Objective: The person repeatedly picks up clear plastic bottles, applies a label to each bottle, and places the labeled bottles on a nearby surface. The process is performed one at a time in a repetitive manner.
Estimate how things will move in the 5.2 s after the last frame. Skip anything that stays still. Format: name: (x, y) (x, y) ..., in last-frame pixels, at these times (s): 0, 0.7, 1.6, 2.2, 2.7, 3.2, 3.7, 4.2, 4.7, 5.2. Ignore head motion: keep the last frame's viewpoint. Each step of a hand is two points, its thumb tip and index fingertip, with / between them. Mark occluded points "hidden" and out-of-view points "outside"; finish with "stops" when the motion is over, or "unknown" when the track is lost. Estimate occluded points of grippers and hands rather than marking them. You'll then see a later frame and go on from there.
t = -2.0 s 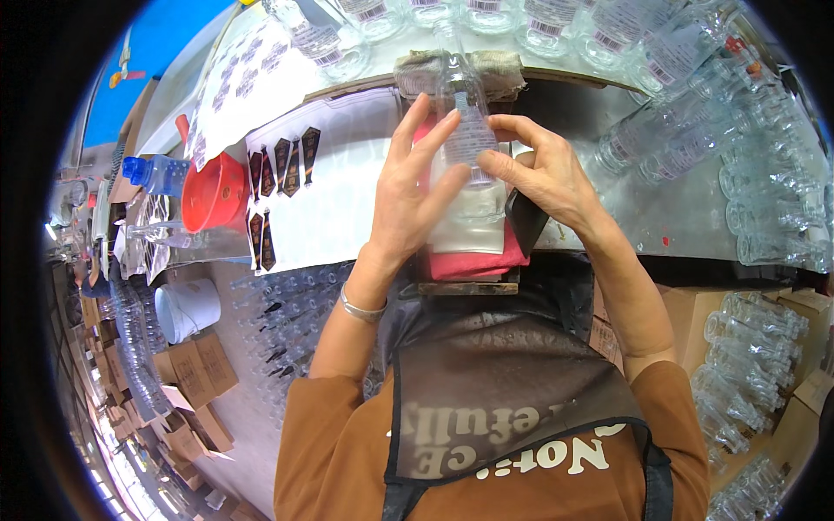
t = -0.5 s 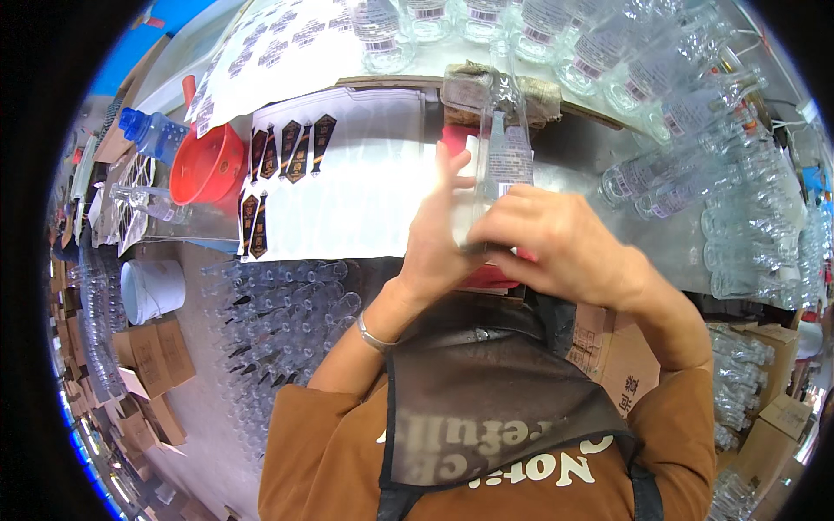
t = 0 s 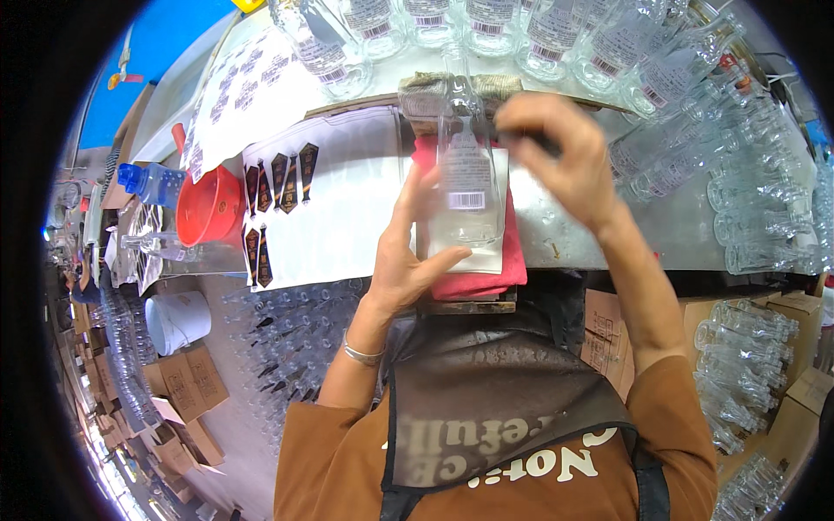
clear bottle: (465, 172) (472, 168) (693, 234) (726, 162) (721, 152) hidden hidden hidden hidden hidden
clear bottle: hidden hidden hidden (748, 224) (748, 224) (737, 233) (463, 167) (467, 166) stops
black squeegee card: (524, 141) hidden hidden (739, 172) (763, 204) (743, 287) (547, 243) (523, 281) (556, 275) (569, 268)
black tie-shaped label: (308, 167) (308, 167) (308, 167) (308, 167) (308, 167) (308, 167) (308, 167) (308, 167) (304, 160) (354, 219)
left hand: (468, 248)/(416, 161) (454, 239)/(407, 167) (525, 244)/(503, 156) (511, 226)/(511, 169) (500, 231)/(500, 179) (513, 243)/(513, 189) (465, 176)/(450, 141) (466, 209)/(437, 150) (363, 173)/(321, 150) (395, 278)/(379, 228)
right hand: (512, 146)/(504, 124) (494, 141)/(487, 120) (738, 221)/(741, 198) (751, 134)/(758, 140) (777, 158)/(790, 160) (764, 230)/(772, 214) (523, 172)/(522, 139) (494, 219)/(493, 182) (540, 210)/(533, 180) (557, 206)/(553, 183)

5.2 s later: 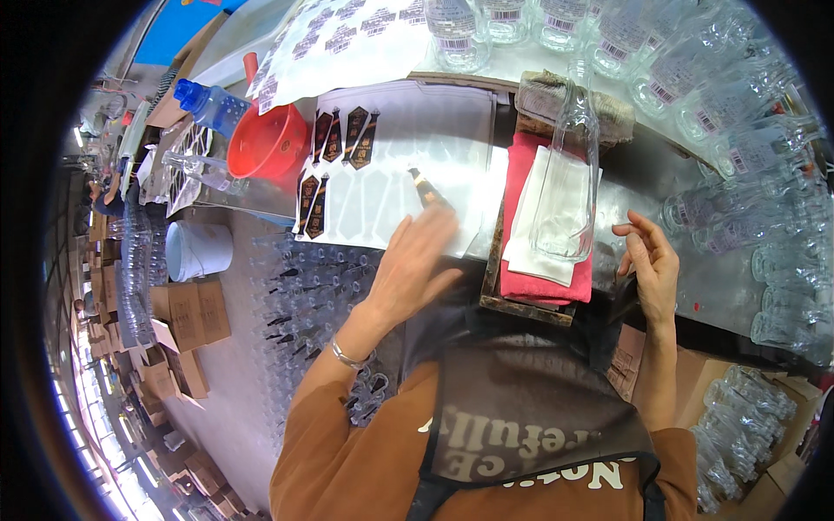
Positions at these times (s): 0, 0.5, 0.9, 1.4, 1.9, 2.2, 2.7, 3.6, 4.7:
black squeegee card: (623, 297) (623, 296) (618, 303) (593, 272) (589, 267) (598, 282) (589, 286) (590, 283) (603, 106)
black tie-shaped label: (427, 194) (443, 210) (580, 176) (568, 196) (567, 194) (567, 182) (563, 185) (566, 185) (569, 189)
left hand: (452, 264)/(451, 210) (434, 206)/(443, 201) (565, 213)/(576, 202) (566, 177)/(576, 128) (566, 174)/(573, 122) (559, 204)/(538, 132) (545, 200)/(531, 156) (548, 201)/(534, 157) (553, 207)/(538, 162)
right hand: (628, 235)/(627, 212) (629, 240)/(626, 220) (619, 242)/(615, 221) (576, 202)/(587, 167) (573, 199)/(585, 163) (582, 211)/(591, 171) (578, 215)/(579, 188) (582, 211)/(580, 188) (609, 109)/(600, 82)

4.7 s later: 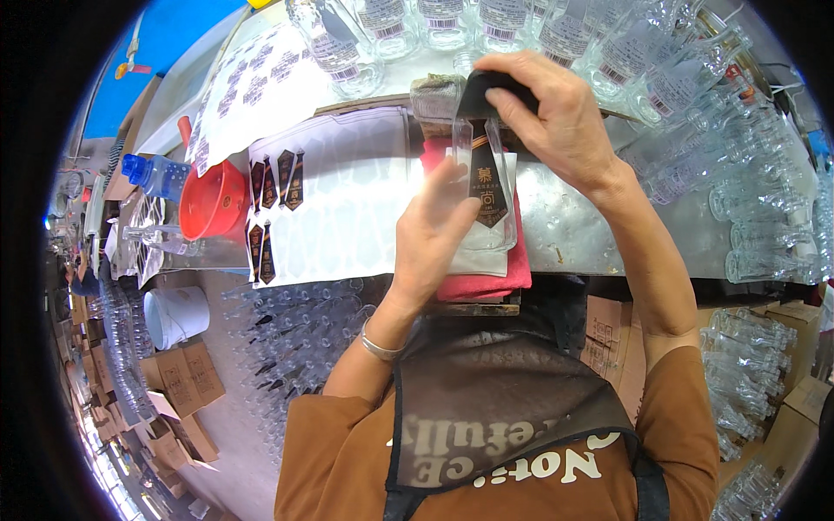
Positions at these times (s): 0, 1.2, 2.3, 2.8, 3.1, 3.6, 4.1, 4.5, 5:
black squeegee card: (490, 94) (528, 182) (537, 176) (525, 126) (520, 98) (489, 71) (475, 145) (462, 212) (521, 109)
left hand: (472, 204)/(452, 164) (456, 109)/(476, 136) (452, 102)/(474, 132) (465, 106)/(474, 138) (462, 110)/(478, 130) (428, 106)/(474, 122) (423, 100)/(471, 129) (421, 107)/(464, 127) (407, 145)/(419, 137)
right hand: (498, 95)/(482, 71) (478, 110)/(495, 148) (493, 100)/(499, 142) (537, 111)/(533, 91) (526, 93)/(529, 73) (494, 71)/(483, 43) (480, 218)/(461, 210) (488, 195)/(469, 176) (514, 154)/(501, 135)

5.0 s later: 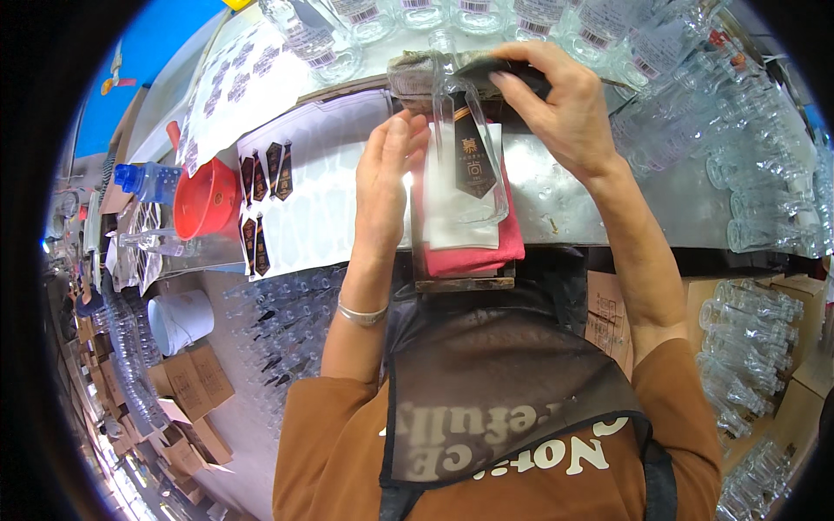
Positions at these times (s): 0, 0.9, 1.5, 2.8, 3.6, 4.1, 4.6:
black squeegee card: (502, 76) (474, 97) hidden (555, 265) (544, 260) (537, 257) (521, 223)
clear barcode label: hidden hidden hidden (250, 98) (412, 90) (464, 146) (466, 146)
left hand: (390, 120)/(405, 114) (457, 191)/(431, 145) (484, 228)/(429, 143) (284, 112)/(254, 103) (424, 168)/(405, 102) (454, 164)/(451, 116) (470, 174)/(458, 120)
right hand: (498, 121)/(483, 103) (488, 84)/(474, 58) (511, 157)/(493, 137) (546, 193)/(542, 172) (496, 223)/(504, 163) (505, 204)/(503, 157) (483, 162)/(484, 132)

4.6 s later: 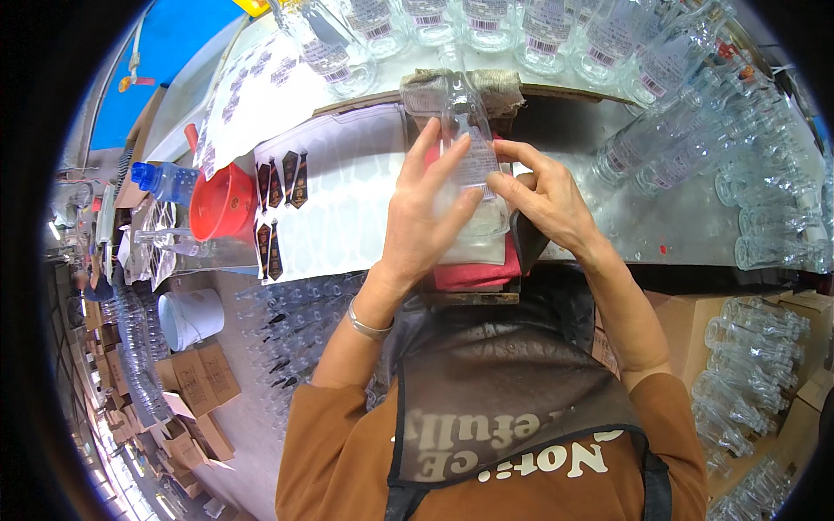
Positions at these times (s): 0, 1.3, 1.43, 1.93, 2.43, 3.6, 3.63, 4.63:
black squeegee card: (526, 240) (526, 235) (541, 222) (515, 111) hidden (516, 150) (522, 118) (573, 189)
left hand: (477, 191)/(466, 138) (471, 184)/(462, 133) (469, 183)/(460, 134) (476, 195)/(445, 128) (501, 237)/(419, 160) (473, 243)/(423, 163) (474, 243)/(423, 163) (485, 149)/(435, 112)
right hand: (490, 179)/(493, 149) (485, 175)/(490, 150) (511, 152)/(506, 141) (518, 109)/(510, 81) (474, 173)/(462, 157) (532, 163)/(528, 138) (531, 119)/(533, 98) (566, 135)/(544, 128)

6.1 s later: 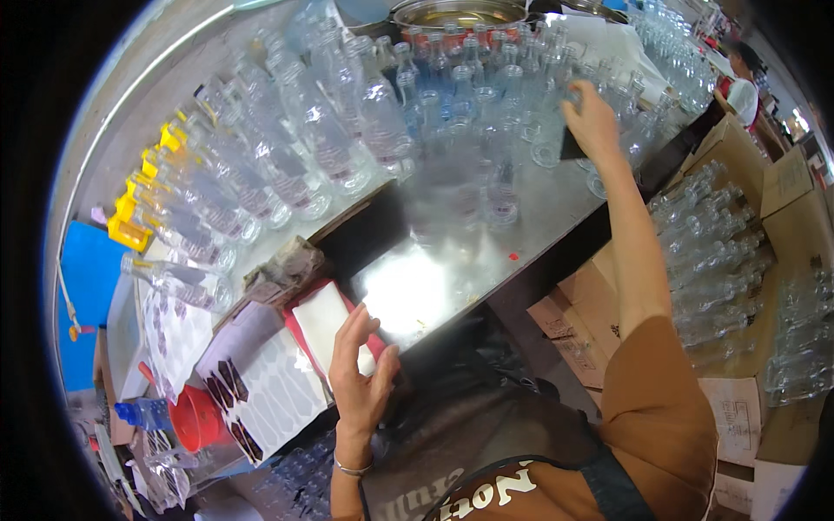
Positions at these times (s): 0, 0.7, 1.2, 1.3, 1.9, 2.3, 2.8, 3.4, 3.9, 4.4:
clear bottle: (555, 133) (330, 304) (317, 314) (317, 315) (322, 312) stops
black squeegee card: (572, 145) (374, 268) (406, 376) (403, 379) (437, 348) (446, 346) (440, 347) (383, 353) (378, 352) (397, 360)
black tie-shaped label: (234, 387) (234, 387) (234, 387) (234, 387) (277, 406) (288, 417) (295, 325) (313, 333) (312, 330) (314, 323)
left hand: (391, 348)/(366, 307) (352, 337)/(304, 296) (330, 336)/(294, 317) (329, 338)/(293, 317) (336, 421)/(290, 404) (307, 433)/(300, 426) (326, 344)/(318, 338) (314, 324)/(285, 292) (312, 319)/(284, 287) (332, 347)/(292, 317)
right hand: (562, 95)/(573, 82) (299, 224)/(295, 206) (364, 352)/(345, 313) (363, 353)/(342, 315) (402, 318)/(390, 297) (409, 312)/(401, 296) (401, 316)/(391, 301) (328, 332)/(327, 292) (324, 329)/(325, 293) (341, 337)/(335, 299)

